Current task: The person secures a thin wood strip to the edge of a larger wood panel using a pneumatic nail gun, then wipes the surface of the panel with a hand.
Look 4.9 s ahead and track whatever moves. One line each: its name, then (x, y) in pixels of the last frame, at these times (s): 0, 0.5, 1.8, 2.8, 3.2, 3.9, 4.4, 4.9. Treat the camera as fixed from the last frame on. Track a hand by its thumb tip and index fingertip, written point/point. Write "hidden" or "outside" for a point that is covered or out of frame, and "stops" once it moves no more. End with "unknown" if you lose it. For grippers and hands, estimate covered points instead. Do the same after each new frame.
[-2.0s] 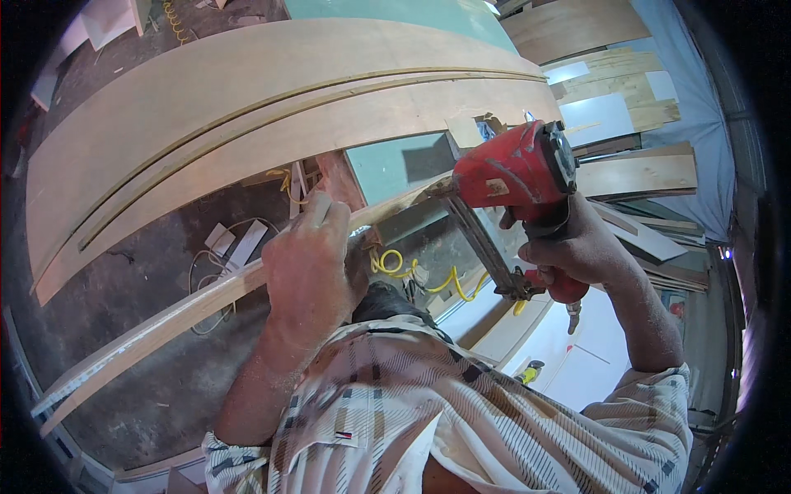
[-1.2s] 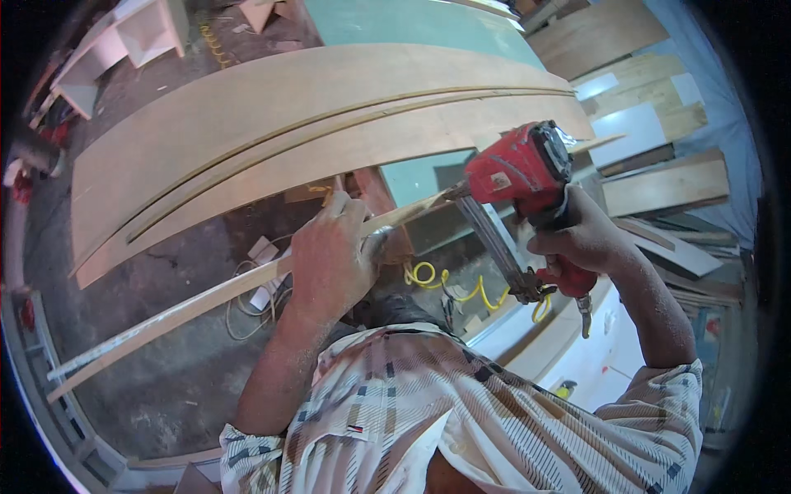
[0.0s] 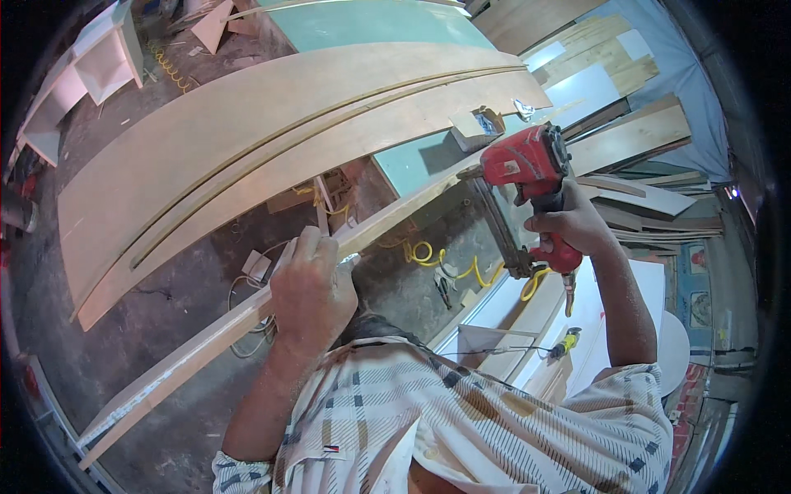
red pneumatic nail gun: (526, 167) (517, 168) (521, 175) (505, 147) (505, 150) (506, 155) stops
thin wood edging strip: (374, 231) (381, 225) (393, 217) (321, 237) (313, 245) (295, 257) (296, 256) (302, 251)
long narrow wood panel: (389, 212) (395, 205) (393, 193) (347, 227) (340, 234) (326, 240) (328, 239) (334, 234)
left hand: (346, 257)/(334, 254) (354, 253)/(345, 247) (358, 261)/(353, 248) (274, 277)/(267, 262) (267, 284)/(258, 267) (240, 307)/(232, 293) stops
right hand: (534, 224)/(526, 201) (523, 230)/(527, 220) (526, 237)/(512, 215) (515, 206)/(507, 186) (515, 210)/(503, 188) (516, 215)/(505, 191) (514, 218)/(504, 195) (511, 230)/(502, 201)

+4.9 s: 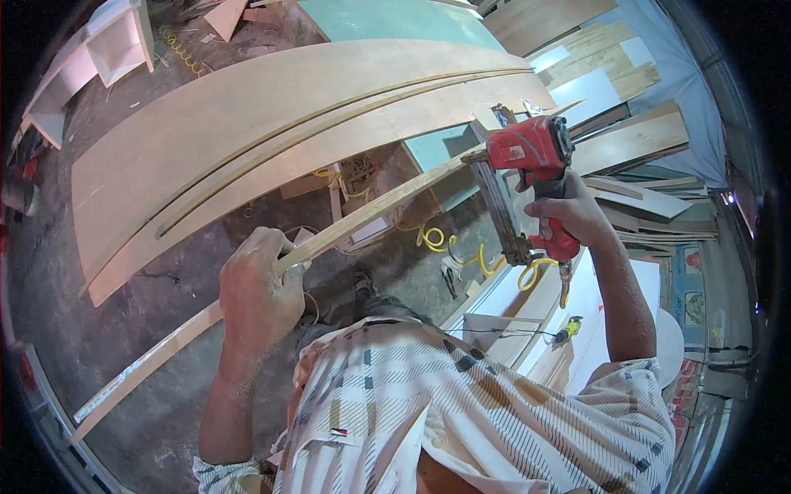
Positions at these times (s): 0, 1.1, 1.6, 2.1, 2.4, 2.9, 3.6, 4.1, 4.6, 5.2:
red pneumatic nail gun: (528, 152) (502, 156) (495, 151) (501, 158) (510, 161) (488, 195) (499, 180) (473, 186) (452, 190) (441, 187)
thin wood edging strip: (365, 215) (361, 219) (358, 221) (323, 233) (325, 242) (320, 244) (332, 246) (304, 259) (288, 270) (280, 272)
long narrow wood panel: (395, 201) (390, 198) (390, 212) (344, 239) (340, 247) (327, 251) (347, 248) (324, 257) (302, 266) (294, 265)
left hand: (296, 262)/(287, 254) (295, 268)/(286, 258) (287, 264)/(278, 252) (208, 324)/(198, 304) (200, 332)/(198, 312) (204, 323)/(201, 302) (209, 322)/(206, 307) (207, 328)/(207, 311) stops
right hand: (532, 209)/(525, 186) (518, 220)/(504, 196) (514, 212)/(506, 190) (515, 217)/(506, 193) (519, 215)/(515, 197) (502, 240)/(501, 222) (501, 249)/(506, 227) (478, 261)/(484, 240) (460, 266)/(465, 235) (467, 274)/(463, 241)

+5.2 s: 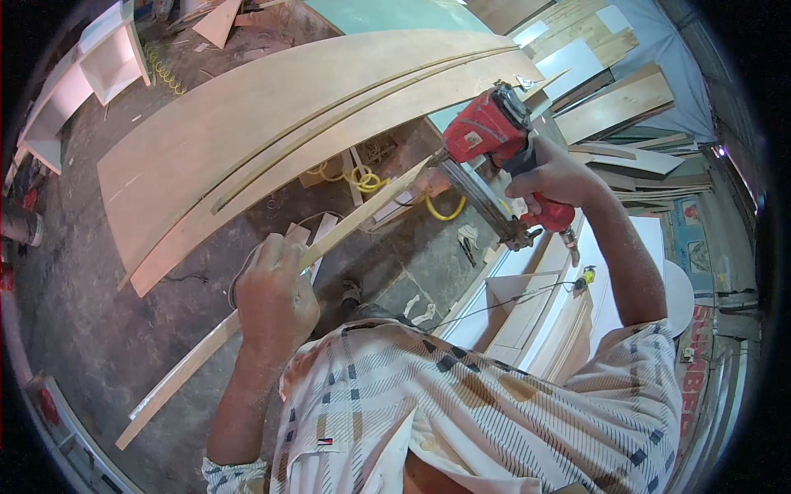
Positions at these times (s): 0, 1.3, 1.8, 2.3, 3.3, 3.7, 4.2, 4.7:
red pneumatic nail gun: (487, 133) (474, 132) (475, 132) (483, 146) (470, 152) (473, 149) (468, 149) (460, 145)
thin wood edging strip: (377, 201) (326, 231) (326, 227) (341, 227) (343, 223) (361, 209) (382, 188) (382, 194)
long narrow wood panel: (389, 194) (335, 245) (335, 243) (344, 235) (350, 223) (365, 215) (390, 197) (388, 201)
left hand: (300, 269)/(303, 249) (241, 315)/(225, 289) (234, 311)/(231, 292) (245, 310)/(246, 282) (248, 311)/(249, 284) (323, 249)/(318, 227) (363, 211)/(356, 199) (362, 213)/(360, 203)
right hand: (515, 191)/(506, 171) (505, 184)/(492, 159) (503, 187)/(495, 167) (500, 208)/(494, 183) (488, 215)/(491, 195) (487, 222)/(485, 197) (484, 221)/(482, 200) (488, 216)/(486, 206)

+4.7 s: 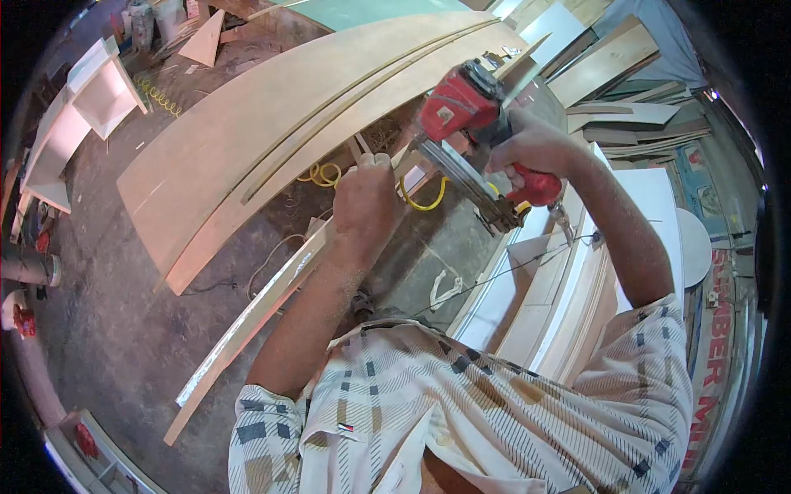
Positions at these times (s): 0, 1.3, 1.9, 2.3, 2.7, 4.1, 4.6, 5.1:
red pneumatic nail gun: (462, 109) (521, 245) (540, 212) (565, 172) (577, 111) (541, 78) (535, 70) (531, 68)
thin wood edging strip: (402, 162) (475, 111) (493, 81) (495, 87) (497, 91) (493, 94) (487, 95) (478, 93)
long narrow wood panel: (408, 167) (491, 110) (503, 88) (505, 91) (502, 90) (497, 91) (486, 92) (480, 98)
left hand: (387, 181)/(384, 171) (347, 224)/(347, 215) (464, 102)/(454, 95) (431, 133)/(424, 122) (438, 134)/(437, 125) (442, 138)/(441, 127) (445, 140)/(442, 129) (434, 130)/(427, 119)
right hand: (495, 163)/(493, 157) (506, 259)/(509, 256) (529, 226)/(530, 221) (554, 190)/(555, 182) (571, 139)/(568, 128) (547, 107)/(547, 101) (551, 102)/(543, 93) (547, 101)/(540, 92)

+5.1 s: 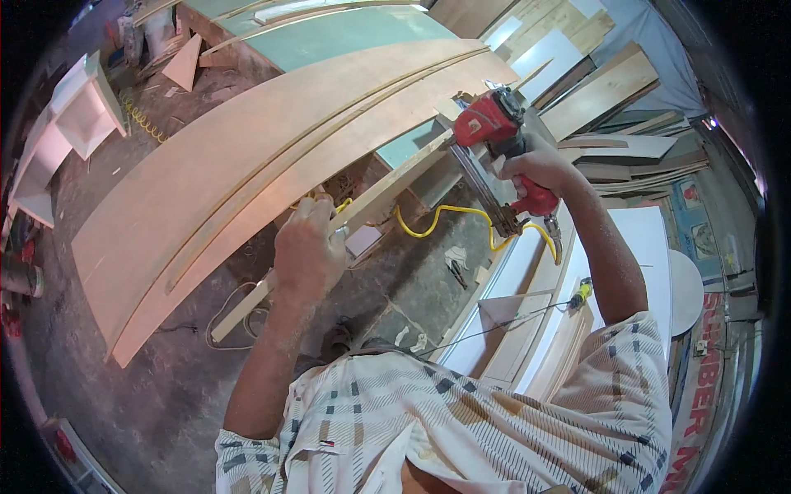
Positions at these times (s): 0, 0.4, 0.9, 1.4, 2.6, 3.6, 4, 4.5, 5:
red pneumatic nail gun: (488, 125) (476, 128) (470, 131) (470, 141) (463, 138) (450, 158) (455, 159) (449, 156) (428, 173)
thin wood edging strip: (402, 173) (395, 181) (391, 180) (392, 187) (371, 197) (360, 206) (357, 204) (346, 214) (337, 228)
long narrow wood panel: (404, 179) (401, 180) (397, 177) (398, 182) (376, 193) (365, 201) (357, 198) (350, 210) (341, 224)
left hand: (340, 228)/(330, 214) (341, 226)/(333, 217) (338, 225)/(330, 215) (342, 231)/(335, 222) (313, 258)/(301, 252) (307, 262)/(298, 256) (310, 263)/(298, 259) (288, 284)/(278, 270) (283, 286)/(278, 275)
right hand: (505, 172)/(498, 157) (494, 179)/(487, 159) (488, 185)/(482, 167) (489, 195)/(482, 179) (481, 196)/(479, 180) (468, 221)/(458, 199) (468, 223)/(461, 205) (464, 219)/(458, 200) (445, 244)/(444, 216)

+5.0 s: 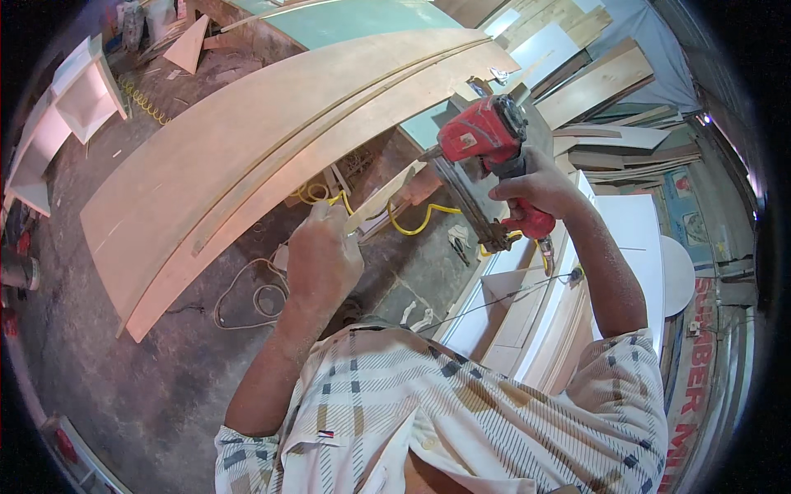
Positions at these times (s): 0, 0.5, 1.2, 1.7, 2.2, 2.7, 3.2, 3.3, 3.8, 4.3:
red pneumatic nail gun: (482, 137) (474, 146) (477, 146) (462, 168) (457, 172) (461, 169) (452, 170) (451, 169) (435, 187) (435, 194)
thin wood edging strip: (404, 178) (400, 176) (391, 191) (390, 191) (386, 195) (384, 201) (378, 200) (376, 201) (366, 206) (366, 209)
long narrow wood panel: (408, 174) (404, 171) (392, 178) (395, 185) (388, 189) (385, 188) (382, 193) (381, 194) (373, 196) (373, 193)
right hand: (497, 193)/(492, 173) (489, 203)/(483, 186) (500, 208)/(486, 186) (481, 230)/(470, 206) (476, 237)/(464, 213) (482, 238)/(468, 212) (476, 236)/(462, 213) (474, 236)/(461, 212) (456, 251)/(452, 233) (454, 257)/(447, 235)

